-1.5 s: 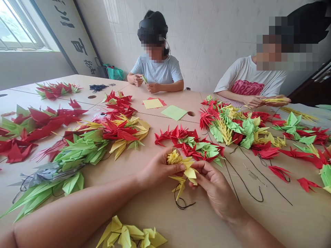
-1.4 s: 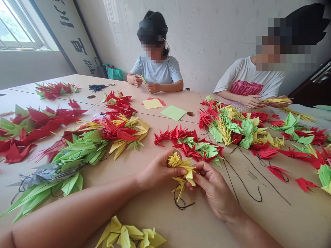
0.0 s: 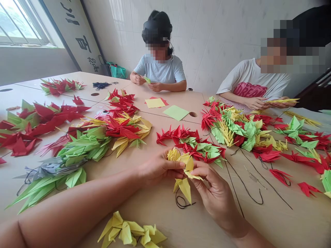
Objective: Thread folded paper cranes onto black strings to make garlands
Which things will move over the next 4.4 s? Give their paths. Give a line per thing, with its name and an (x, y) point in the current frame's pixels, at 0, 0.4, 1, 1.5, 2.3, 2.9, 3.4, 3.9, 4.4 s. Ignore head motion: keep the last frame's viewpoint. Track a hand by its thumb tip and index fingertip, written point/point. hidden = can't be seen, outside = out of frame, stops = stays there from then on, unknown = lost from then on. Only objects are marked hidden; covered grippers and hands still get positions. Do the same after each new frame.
yellow paper crane garland on black string: (184, 172) (184, 172) (181, 172) (181, 170) (182, 166) (183, 168) (179, 165) (186, 167) (185, 170)
left hand: (188, 166)/(184, 160) (188, 164)/(183, 161) (189, 165)/(182, 162) (188, 164)/(182, 159) (190, 168)/(188, 162) (193, 178)/(187, 170) (188, 164)/(184, 159) (189, 171)/(187, 163) (192, 180)/(187, 169)
right hand: (193, 176)/(190, 177) (193, 175)/(189, 178) (198, 175)/(187, 175) (196, 174)/(186, 172) (191, 171)/(192, 171) (191, 170)/(193, 166) (181, 183)/(183, 183) (194, 169)/(189, 170) (193, 176)/(187, 175)

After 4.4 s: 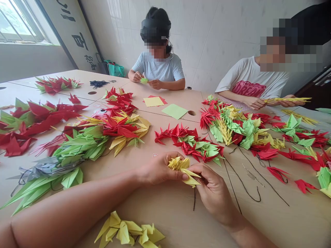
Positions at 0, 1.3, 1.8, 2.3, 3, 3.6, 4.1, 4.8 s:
yellow paper crane garland on black string: (183, 169) (183, 165) (184, 166) (185, 167) (186, 168) (188, 177) (191, 177) (191, 175)
left hand: (190, 179)/(185, 167) (188, 165)/(185, 162) (191, 172)/(187, 168) (191, 176)/(189, 164) (191, 170)/(194, 159) (191, 186)/(189, 149) (193, 186)/(196, 156) (190, 185)/(193, 154)
right hand: (191, 175)/(185, 174) (191, 172)/(189, 176) (190, 169)/(191, 163) (190, 169)/(188, 172) (188, 168)/(187, 173) (185, 177)/(180, 171) (187, 174)/(181, 171) (189, 174)/(182, 176)

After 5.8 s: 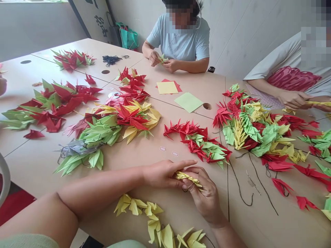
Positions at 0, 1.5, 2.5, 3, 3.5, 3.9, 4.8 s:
yellow paper crane garland on black string: (188, 178) (189, 177) (188, 184) (188, 184) (188, 186) (188, 179) (182, 180)
left hand: (186, 188)/(196, 162) (178, 180)/(193, 161) (183, 160)/(184, 150) (184, 163)/(184, 154) (188, 173)/(190, 163) (185, 194)/(187, 186) (162, 186)/(163, 178)

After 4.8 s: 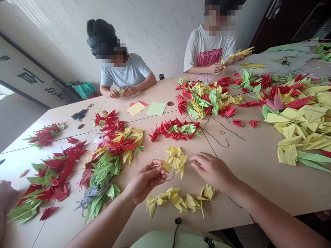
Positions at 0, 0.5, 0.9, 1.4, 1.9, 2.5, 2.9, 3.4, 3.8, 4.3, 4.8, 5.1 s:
yellow paper crane garland on black string: (175, 160) (164, 169) (168, 162) (187, 160) (187, 162) (190, 162) (187, 163) (184, 163) (183, 163) (180, 162) (170, 163) (197, 163)
left hand: (162, 170)/(161, 165) (133, 180)/(133, 173) (131, 171)/(129, 165) (147, 162)/(145, 156) (147, 164)/(145, 159) (148, 161)/(146, 157) (147, 162)/(146, 158) (147, 163)/(147, 158) (147, 163)/(147, 159) (146, 164)/(147, 159) stops
right hand: (194, 163)/(189, 163) (180, 155)/(172, 151) (201, 159)/(196, 156) (232, 168)/(227, 161) (237, 172)/(235, 160) (230, 163)/(227, 155) (219, 168)/(216, 161) (206, 170)/(203, 163) (197, 169)/(194, 166) (194, 163)/(181, 162) (178, 165)/(167, 166) (163, 163)/(156, 164)

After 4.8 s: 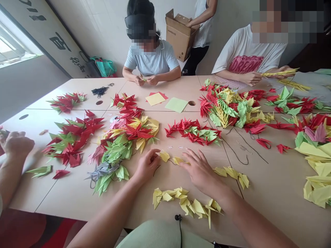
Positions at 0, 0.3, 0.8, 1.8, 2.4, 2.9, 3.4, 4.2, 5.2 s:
yellow paper crane garland on black string: (182, 162) (213, 171) (195, 164) (193, 155) (190, 156) (190, 156) (185, 155) (205, 162) (181, 143)
left hand: (159, 157)/(161, 152) (159, 158)/(160, 151) (160, 156)/(159, 150) (154, 149)/(150, 143) (155, 150)/(151, 144) (155, 151)/(152, 145) (155, 153)/(153, 146) (156, 155)/(155, 148) (191, 80)/(202, 52)
right hand: (193, 167)/(180, 164) (178, 161)/(169, 159) (204, 161)/(197, 151) (236, 163)/(230, 156) (214, 170)/(212, 160) (200, 169)/(199, 162) (190, 165)/(188, 156) (172, 165)/(168, 156) (184, 91)/(177, 93)

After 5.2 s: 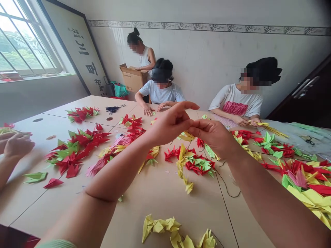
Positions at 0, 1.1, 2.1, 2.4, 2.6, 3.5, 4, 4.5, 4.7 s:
yellow paper crane garland on black string: (182, 164) (180, 153) (180, 152) (179, 150) (180, 151) (183, 152) (184, 152) (185, 152) (187, 152)
left hand: (191, 124)/(199, 111) (193, 140)/(192, 140) (189, 143)/(190, 138) (189, 142)/(189, 136) (190, 144)/(191, 135) (191, 145)/(192, 136) (191, 145)/(192, 136) (193, 147)/(193, 137) (194, 151)/(194, 136)
right hand: (187, 130)/(182, 129) (192, 140)/(191, 142) (217, 134)/(216, 136) (217, 134)/(216, 136) (207, 138)/(204, 137) (205, 142)/(203, 148) (210, 138)/(209, 143) (196, 145)/(194, 150) (201, 142)/(200, 147)

